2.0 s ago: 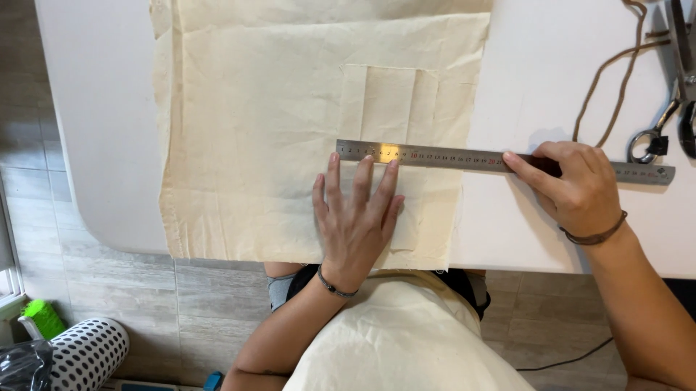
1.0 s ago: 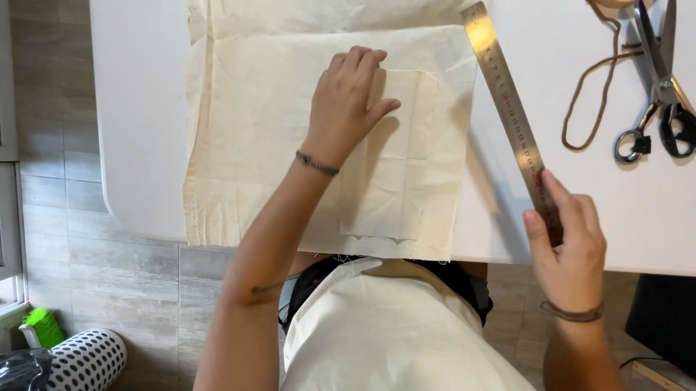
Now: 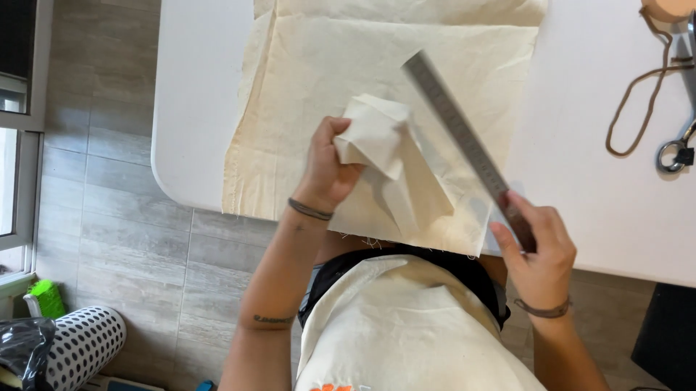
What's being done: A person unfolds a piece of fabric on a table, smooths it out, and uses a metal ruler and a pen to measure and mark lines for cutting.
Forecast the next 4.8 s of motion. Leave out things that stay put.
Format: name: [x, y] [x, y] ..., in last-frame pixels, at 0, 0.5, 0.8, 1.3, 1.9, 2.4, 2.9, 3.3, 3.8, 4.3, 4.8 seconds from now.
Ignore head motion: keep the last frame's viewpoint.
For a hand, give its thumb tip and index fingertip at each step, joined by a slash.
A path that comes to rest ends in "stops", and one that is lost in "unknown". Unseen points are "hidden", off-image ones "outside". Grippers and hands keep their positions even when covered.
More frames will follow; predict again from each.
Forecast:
metal ruler: [474, 152] [512, 107] [488, 97] [475, 165] [484, 161] [480, 162] [485, 155] [476, 159] [474, 162] [473, 164] [481, 165]
small creased cream fabric piece: [397, 163] [456, 162] [447, 140] [419, 137] stops
left hand: [349, 123]/[362, 119] [397, 137]/[412, 126] [384, 139]/[376, 148] [338, 134]/[340, 112] [344, 139]/[335, 115] [354, 145]/[334, 129] [354, 144]/[340, 126] [356, 141]/[339, 127] [355, 141]/[338, 127] [356, 144]/[340, 126] [353, 143]/[336, 142]
right hand: [494, 226]/[514, 195] [505, 182]/[500, 163] [486, 119]/[509, 114] [481, 167]/[484, 142] [494, 174]/[489, 153] [487, 173]/[479, 152] [484, 164]/[480, 143] [502, 171]/[517, 152] [503, 172]/[511, 161] [504, 172]/[507, 172] [504, 177]/[513, 173]

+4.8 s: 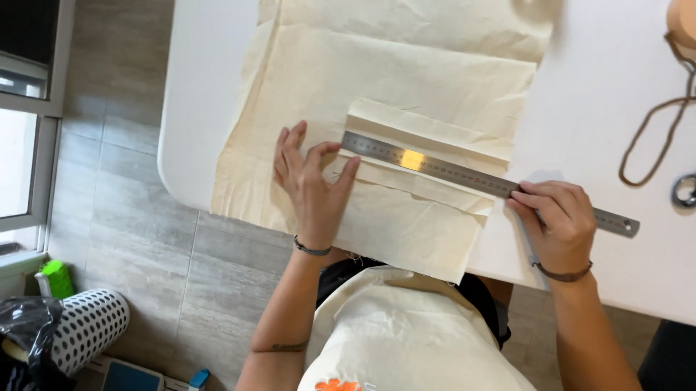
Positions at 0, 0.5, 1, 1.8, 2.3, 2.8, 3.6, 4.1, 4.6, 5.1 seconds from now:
metal ruler: [486, 182] [485, 181] [487, 175] [522, 163] [615, 118] [522, 171] [528, 170] [528, 170] [528, 170] [507, 168]
small creased cream fabric piece: [424, 153] [424, 153] [424, 153] [428, 147] [424, 145] [317, 68] stops
black pencil: hidden hidden hidden hidden hidden hidden outside outside outside [538, 173]
left hand: [356, 155]/[339, 152] [355, 156]/[339, 154] [356, 158]/[337, 149] [419, 209]/[422, 176] [398, 152]/[409, 155] [452, 25]/outside [559, 12]/outside [561, 14]/outside [527, 53]/[522, 42] [458, 152]/[458, 136]
right hand: [509, 197]/[518, 193] [512, 193]/[520, 189] [512, 187]/[515, 186] [547, 172]/[546, 172] [596, 188]/[626, 159] [527, 184]/[528, 155] outside outside unknown

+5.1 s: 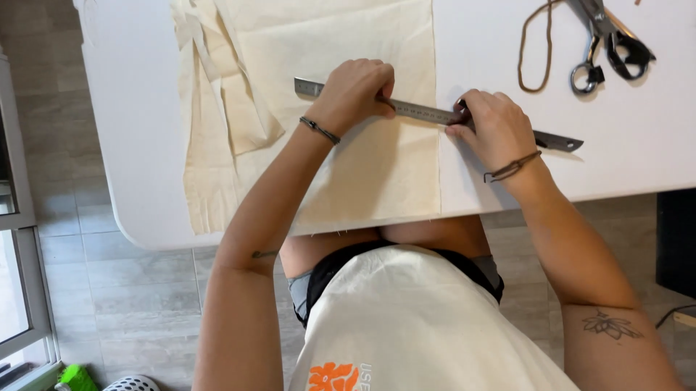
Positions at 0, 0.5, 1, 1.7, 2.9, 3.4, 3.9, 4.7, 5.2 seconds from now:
metal ruler: [435, 115] [454, 116] [443, 186] [405, 211] [412, 176] [412, 176] [412, 176] [412, 176] [405, 181]
large cream fabric sheet: [318, 54] [318, 54] [318, 54] [318, 54] [329, 18] [324, 5] outside [324, 51] [324, 51]
black pencil: [461, 110] [505, 172] [468, 232] [424, 252] hidden hidden hidden [494, 54] [494, 145]
left hand: [390, 117]/[382, 102] [398, 184]/[413, 123] [384, 135]/[393, 110] [406, 138]/[396, 113] outside outside outside [387, 40]/[391, 13] [413, 182]/[415, 99]
right hand: [451, 131]/[465, 116] [480, 170]/[490, 171] [453, 231]/[454, 220] [415, 247]/[424, 241] outside outside unknown

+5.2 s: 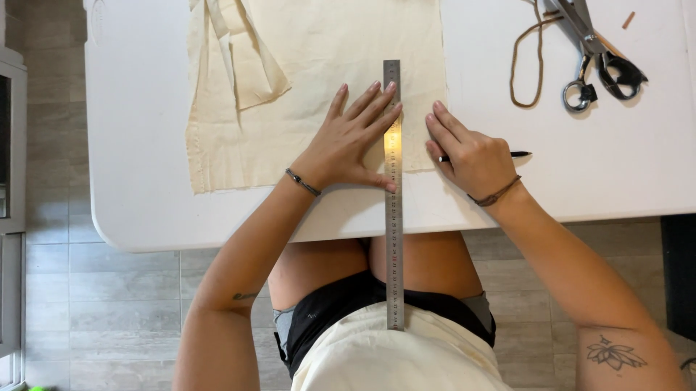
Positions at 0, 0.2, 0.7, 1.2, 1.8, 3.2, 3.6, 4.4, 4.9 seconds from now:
metal ruler: [394, 193] [394, 195] [399, 172] [398, 174] [396, 162] stops
left hand: [400, 191]/[404, 107] [403, 201]/[402, 109] [405, 208]/[407, 120] [406, 202]/[400, 125] stops

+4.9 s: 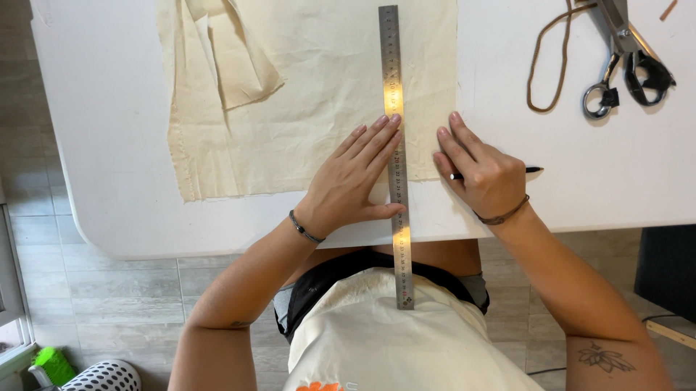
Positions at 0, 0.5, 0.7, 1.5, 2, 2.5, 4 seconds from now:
metal ruler: [397, 157] [397, 161] [397, 161] [398, 172] [399, 164] [396, 159] [327, 164]
black pencil: [497, 173] [498, 172] [497, 173] outside outside outside [409, 24]
left hand: [410, 212]/[403, 132] [409, 213]/[404, 132] [409, 212]/[404, 132] [406, 211]/[424, 150] [404, 210]/[426, 160] [403, 206]/[425, 155] [345, 213]/[330, 128]
right hand: [439, 154]/[440, 129] [437, 154]/[440, 130] [437, 154]/[441, 130] outside outside outside outside

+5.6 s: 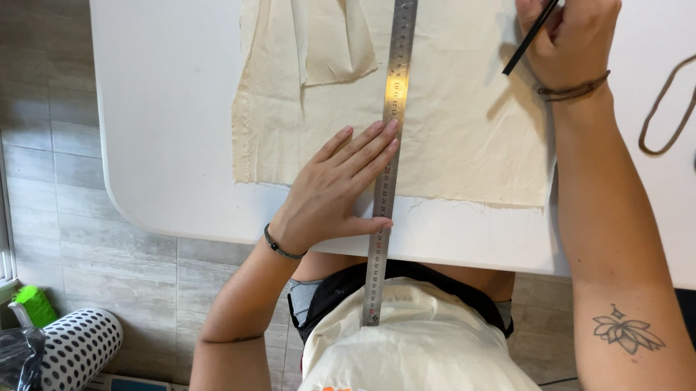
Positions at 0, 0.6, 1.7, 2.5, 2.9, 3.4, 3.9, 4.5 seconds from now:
metal ruler: [388, 155] [389, 159] [383, 174] [382, 178] [382, 178] [381, 181] [314, 186] [310, 189]
small creased cream fabric piece: [334, 30] [334, 30] [334, 30] [334, 30] [334, 30] [334, 30] [334, 30] outside
black pencil: hidden [534, 29] outside outside outside outside outside outside
left hand: [397, 223]/[399, 142] [396, 221]/[399, 142] [391, 222]/[395, 141] [389, 223]/[393, 143] [389, 225]/[392, 143] [389, 226]/[392, 143] [331, 225]/[320, 143] [325, 218]/[316, 144]

